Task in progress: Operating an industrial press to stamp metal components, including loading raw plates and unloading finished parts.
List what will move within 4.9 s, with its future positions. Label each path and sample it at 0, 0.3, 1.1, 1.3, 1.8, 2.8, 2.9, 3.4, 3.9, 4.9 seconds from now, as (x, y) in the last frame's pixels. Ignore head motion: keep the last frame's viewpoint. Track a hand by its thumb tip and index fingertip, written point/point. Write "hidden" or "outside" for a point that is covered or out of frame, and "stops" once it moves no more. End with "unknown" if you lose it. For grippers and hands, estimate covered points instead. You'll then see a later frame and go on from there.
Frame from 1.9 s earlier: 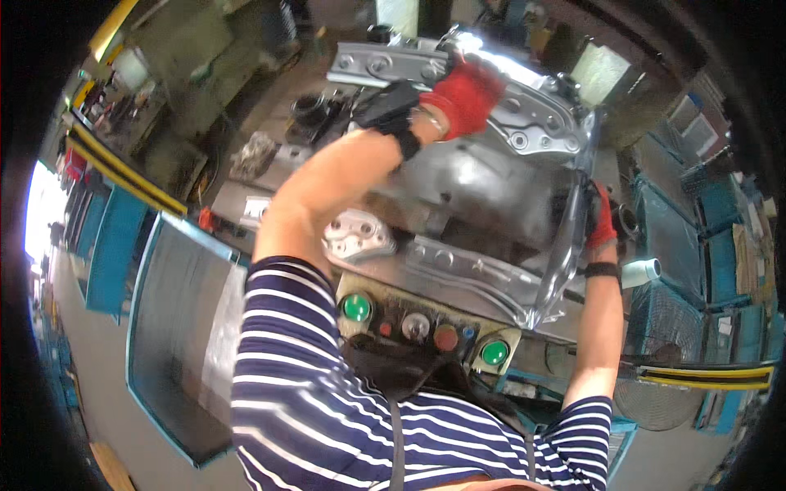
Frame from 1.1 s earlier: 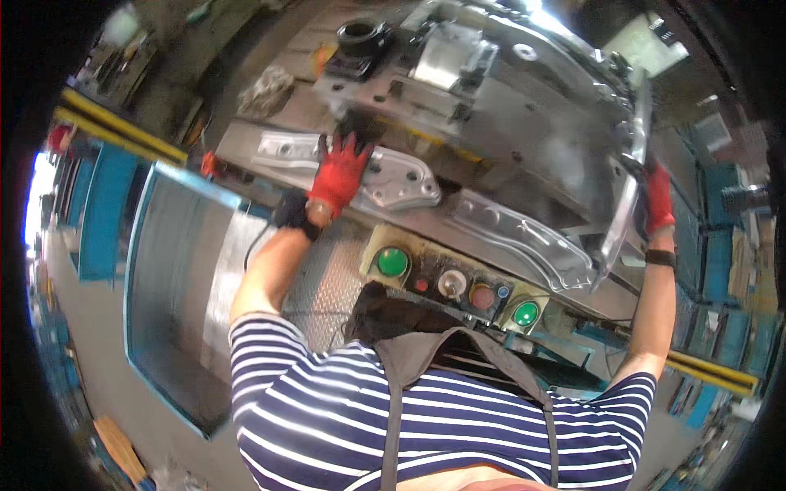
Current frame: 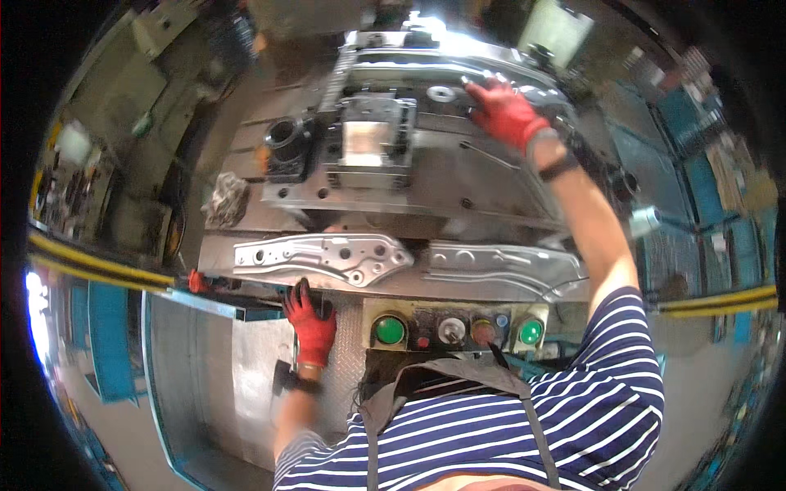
stamped metal plate: (454, 71) (454, 71) (454, 71) (454, 71) (454, 71) (454, 71) (454, 71) (454, 71) (454, 71) (473, 62)
stamped metal plate: (506, 266) (506, 266) (506, 266) (506, 266) (506, 266) (554, 223) (581, 223) (580, 183) (563, 168) (541, 173)
left hand: (331, 308)/(304, 283) (383, 325)/(360, 303) (355, 312)/(343, 295) (360, 316)/(349, 296) (369, 318)/(346, 299) (509, 325)/(519, 277) (552, 315)/(562, 256) (583, 254)/(582, 205) (562, 259)/(561, 217) (435, 69)/(450, 33)
right hand: (479, 112)/(471, 83) (572, 288)/(587, 267) (514, 324)/(520, 318) (516, 325)/(522, 320) (532, 322)/(540, 309) (543, 240)/(559, 205) (580, 199)/(582, 179) (579, 136)/(564, 139) (545, 129)/(540, 129) (554, 137)/(552, 132)

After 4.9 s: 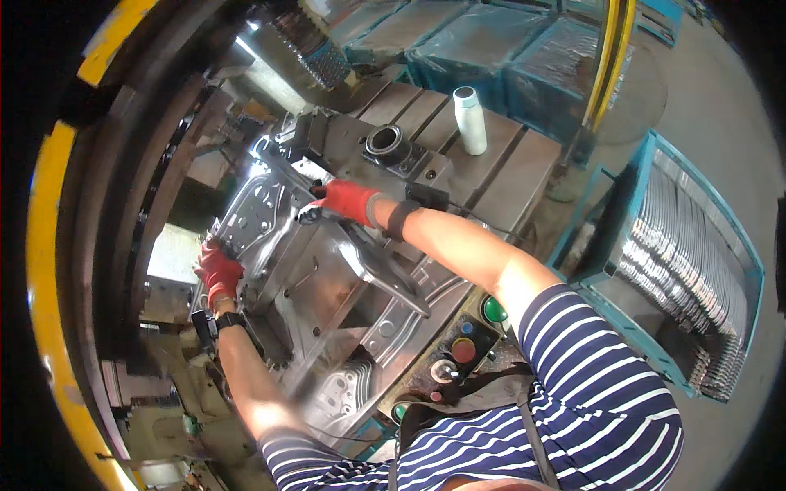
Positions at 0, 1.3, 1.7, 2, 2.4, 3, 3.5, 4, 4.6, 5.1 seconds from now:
stamped metal plate: (239, 233) (332, 409) stops
stamped metal plate: (341, 233) (266, 217) (232, 263) (234, 262) (246, 241) stops
stamped metal plate: (415, 313) (415, 313) (415, 313) (415, 313) (415, 313) (415, 313) (415, 313) (415, 313) (415, 313) (422, 292)
left hand: (235, 266)/(213, 239) (336, 420)/(307, 406) (347, 439)/(310, 444) (351, 432)/(315, 438) (417, 408)/(388, 412) (401, 412)/(382, 405) (389, 413)/(382, 413) (392, 410)/(382, 410) (414, 418)/(389, 420) (410, 411)/(378, 409)
right hand: (310, 210)/(317, 196) (288, 223)/(262, 212) (251, 243)/(237, 244) (243, 248)/(234, 234) (423, 252)/(403, 219) (492, 303)/(494, 289) (484, 306)/(489, 288) (485, 306)/(492, 288) (459, 303)/(438, 277) (434, 302)/(396, 290)

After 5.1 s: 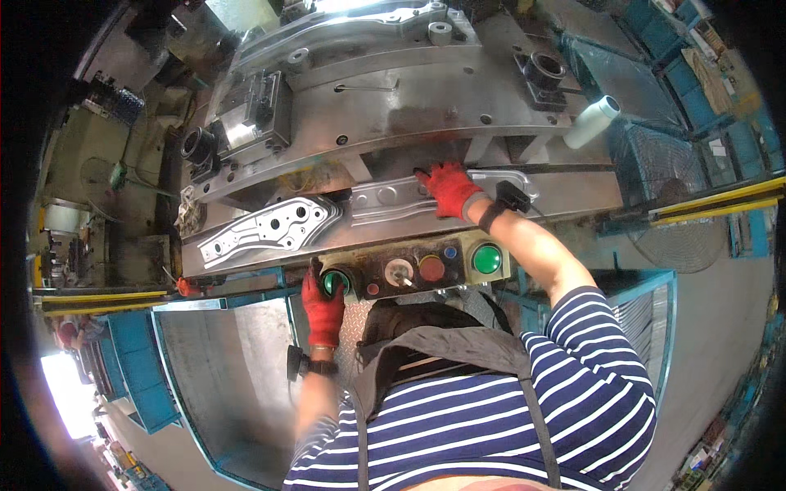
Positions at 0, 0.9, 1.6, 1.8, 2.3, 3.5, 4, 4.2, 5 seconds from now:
stamped metal plate: (338, 27) (338, 27) (338, 27) (338, 27) (341, 21) (264, 234) stops
stamped metal plate: (440, 194) (486, 130) (474, 66) (493, 94) (471, 89) (503, 89) (375, 3) (321, 21) (339, 28)
left hand: (340, 287)/(315, 263) (523, 192)/(486, 117) (519, 147)/(491, 84) (496, 90)/(464, 46) (332, 31)/(334, 15) (255, 238)/(249, 211) (272, 258)/(247, 229) (270, 270)/(233, 245) (314, 289)/(287, 278)
right hand: (442, 210)/(421, 173) (482, 69)/(468, 80) (491, 33)/(473, 35) (499, 45)/(483, 48) (477, 66)/(469, 49) (495, 41)/(484, 40) (404, 29)/(394, 0) (362, 22)/(336, 6) (391, 65)/(375, 35)

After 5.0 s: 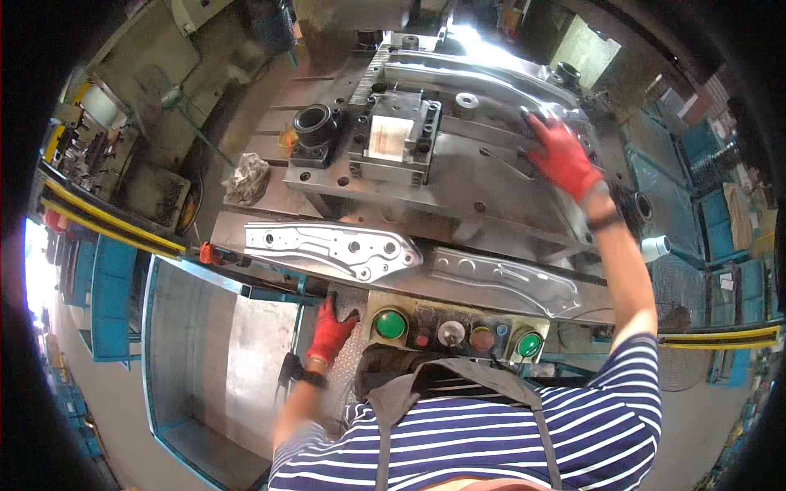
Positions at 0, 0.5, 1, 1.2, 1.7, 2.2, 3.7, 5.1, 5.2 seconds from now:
orange air blow gun with hose: (206, 253) (206, 253) (206, 253) (206, 253) (206, 243) (203, 266) (544, 168) (442, 103) (442, 97)
yellow oil cup with brush: (289, 139) (289, 139) (289, 139) (289, 139) (289, 139) (289, 139) (294, 141) (266, 345) (267, 342)
left hand: (356, 318)/(329, 295) (365, 330)/(332, 308) (296, 310)/(271, 302) (246, 275)/(222, 278) (211, 238)/(207, 244) (175, 231)/(185, 224) (297, 142)/(288, 148) (248, 349)/(253, 360) (248, 343)/(253, 354)
right hand: (531, 152)/(532, 117) (584, 247)/(597, 215) (502, 200)/(497, 165) (468, 178)/(451, 142) (452, 190)/(449, 149) (253, 309)/(231, 243) (553, 175)/(551, 172) (435, 107)/(424, 94) (432, 97)/(424, 93)

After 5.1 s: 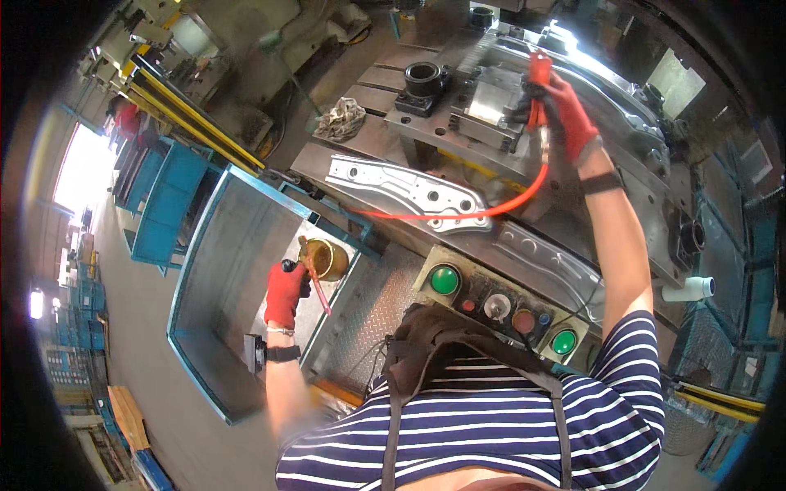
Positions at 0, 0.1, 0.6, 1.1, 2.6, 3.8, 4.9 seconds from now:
orange air blow gun with hose: (539, 86) (540, 82) (571, 129) (605, 190) (588, 250) (557, 182) (536, 166)
yellow oil cup with brush: (325, 259) (328, 255) (331, 204) (340, 178) (331, 154) (381, 123) (388, 125)
left hand: (303, 264)/(303, 276) (305, 258)/(306, 270) (310, 209)/(310, 219) (314, 180)/(314, 182) (315, 154)/(309, 161) (372, 124)/(363, 132) (386, 123)/(376, 131)
right hand: (533, 88)/(525, 76) (531, 80)/(524, 76) (569, 149)/(571, 128) (605, 208)/(593, 198) (566, 261)/(572, 244) (579, 206)/(556, 189) (530, 202)/(533, 185)

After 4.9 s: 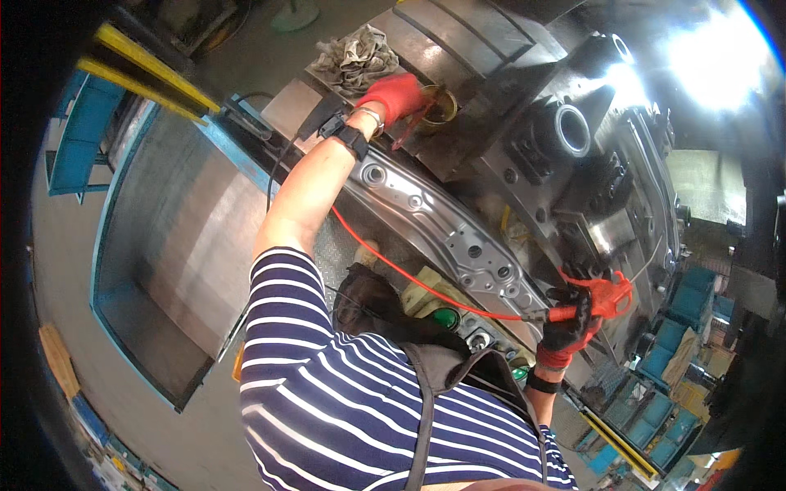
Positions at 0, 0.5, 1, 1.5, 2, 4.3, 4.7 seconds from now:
orange air blow gun with hose: (599, 298) (602, 296) (601, 294) (638, 318) (637, 368) hidden hidden
yellow oil cup with brush: (436, 107) (449, 97) (481, 120) stops
left hand: (431, 99)/(407, 99) (438, 89)/(422, 83) (471, 102)/(451, 98) (353, 116)/(352, 124) (336, 224)/(332, 219) unknown
right hand: (568, 304)/(578, 291) (578, 305)/(583, 288) (576, 298)/(583, 283) (618, 312)/(623, 298) (633, 340)/(636, 326) (513, 278)/(514, 248) (553, 334)/(560, 310)

